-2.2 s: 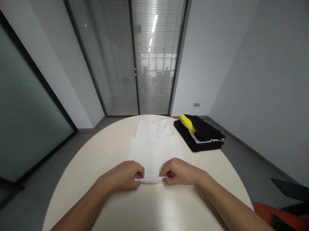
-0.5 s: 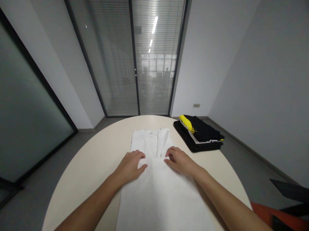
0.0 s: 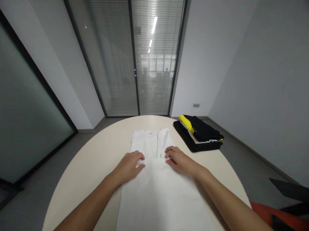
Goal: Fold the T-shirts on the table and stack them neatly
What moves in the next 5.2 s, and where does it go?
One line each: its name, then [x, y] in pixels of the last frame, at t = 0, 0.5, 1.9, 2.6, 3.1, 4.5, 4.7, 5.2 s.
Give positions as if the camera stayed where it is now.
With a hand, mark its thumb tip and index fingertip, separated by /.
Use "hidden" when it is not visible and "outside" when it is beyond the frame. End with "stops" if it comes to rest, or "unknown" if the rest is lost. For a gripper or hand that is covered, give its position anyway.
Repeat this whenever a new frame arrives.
white T-shirt: [157, 176] [158, 176] [157, 175] [158, 172] [157, 170] [154, 166] stops
left hand: [143, 164]/[144, 161] [143, 161]/[142, 160] [141, 161]/[144, 157] [136, 151]/[139, 148] [139, 148]/[140, 143] [135, 131]/[135, 130] [135, 130]/[135, 130] [143, 136]/[142, 135]
right hand: [168, 160]/[167, 160] [167, 157]/[164, 153] [168, 161]/[167, 156] [171, 149]/[167, 149] [171, 131]/[171, 134] [161, 126]/[162, 127] [161, 125]/[162, 125] [156, 129]/[155, 127]

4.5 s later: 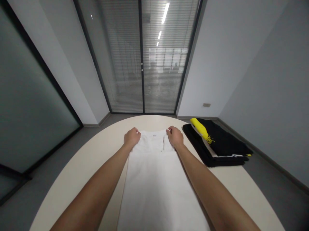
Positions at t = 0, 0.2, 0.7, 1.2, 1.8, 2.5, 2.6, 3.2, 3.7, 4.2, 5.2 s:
white T-shirt: [157, 176] [158, 177] [159, 181] [160, 187] [161, 187] [162, 178] [161, 172] [161, 171] [161, 171] [159, 172] [156, 171]
left hand: [138, 133]/[138, 132] [138, 132]/[138, 132] [146, 142]/[146, 139] [138, 156]/[135, 154] [136, 158]/[134, 157] [134, 137]/[134, 136] [134, 133]/[134, 131] [135, 140]/[137, 135] [137, 148]/[140, 140] [154, 175]/[157, 159] [177, 224]/[182, 196]
right hand: [168, 130]/[169, 130] [169, 129]/[169, 129] [162, 133]/[161, 131] [174, 151]/[177, 151] [180, 155]/[181, 155] [177, 136]/[176, 135] [177, 131]/[176, 130] [174, 131]/[174, 131] [176, 136]/[175, 127] [160, 157]/[159, 147] [169, 160]/[166, 153]

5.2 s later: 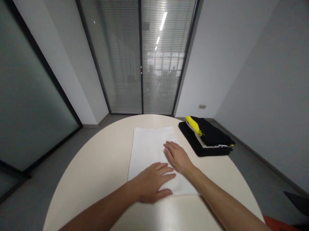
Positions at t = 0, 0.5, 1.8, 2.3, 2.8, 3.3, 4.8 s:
white T-shirt: [155, 158] [155, 161] [156, 180] [157, 180] [158, 180] [158, 178] [160, 184]
left hand: [172, 195]/[177, 176] [137, 146]/[136, 140] [134, 143]/[133, 136] [134, 142]/[136, 138] [135, 142]/[138, 138] [134, 139]/[135, 136] [121, 196]/[127, 190]
right hand: [166, 150]/[164, 145] [166, 156]/[164, 151] [159, 168]/[155, 155] [175, 144]/[176, 139] [175, 146]/[175, 135] [176, 141]/[179, 140] [207, 200]/[195, 190]

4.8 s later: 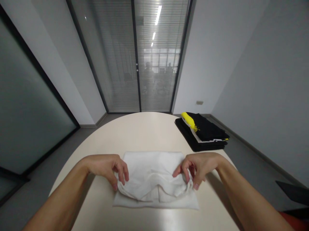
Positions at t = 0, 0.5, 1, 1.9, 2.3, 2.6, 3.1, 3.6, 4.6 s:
white T-shirt: [155, 180] [156, 178] [153, 160] [151, 156] [152, 156] [152, 157] [151, 157] [150, 157] [152, 158]
left hand: [117, 193]/[123, 187] [126, 154]/[129, 148] [129, 142]/[131, 141] [135, 170]/[140, 164] [138, 165]/[139, 166] [138, 172]/[141, 172] [134, 152]/[130, 160] [129, 148]/[125, 150] [128, 163]/[123, 158]
right hand: [200, 192]/[190, 184] [178, 151]/[181, 156] [174, 140]/[177, 143] [172, 169]/[161, 161] [167, 163]/[166, 163] [168, 170]/[165, 168] [159, 173]/[159, 166] [156, 174]/[151, 160] [183, 171]/[181, 170]

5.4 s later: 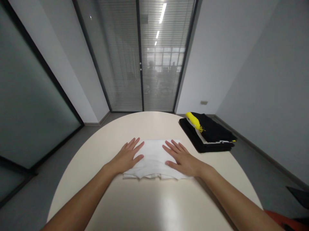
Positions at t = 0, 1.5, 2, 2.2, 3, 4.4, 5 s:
white T-shirt: [156, 158] [166, 163] [169, 158] [169, 158] [170, 160] [212, 129] [213, 128]
left hand: [143, 155]/[144, 142] [156, 179]/[163, 161] [170, 203]/[179, 181] [170, 207]/[179, 181] [160, 163]/[162, 150] [151, 156]/[150, 147] [151, 156]/[151, 147]
right hand: [167, 162]/[163, 146] [175, 148]/[180, 154] [175, 146]/[181, 151] [176, 145]/[180, 150] [175, 144]/[179, 147] [214, 111]/[219, 107] [190, 122]/[192, 118]

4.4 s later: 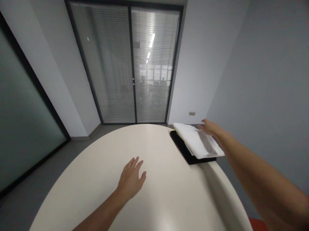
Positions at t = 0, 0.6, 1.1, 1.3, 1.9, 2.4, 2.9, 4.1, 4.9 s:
white T-shirt: [198, 140] [198, 140] [198, 142] [198, 142] [198, 142] [198, 142] [202, 141] [160, 149] [153, 166]
left hand: [143, 171]/[142, 162] [143, 171]/[143, 161] [137, 166]/[139, 155] [140, 168]/[142, 156] [145, 161]/[144, 152] [145, 161]/[144, 152] [145, 161]/[144, 152] [165, 157]/[152, 136] [133, 131]/[134, 134]
right hand: [198, 124]/[202, 120] [179, 134]/[180, 130] [163, 143]/[162, 140] [156, 155]/[156, 150] [155, 159]/[155, 149] [155, 159]/[155, 149] [179, 131]/[179, 127] [168, 132]/[163, 114] [160, 142]/[159, 151]

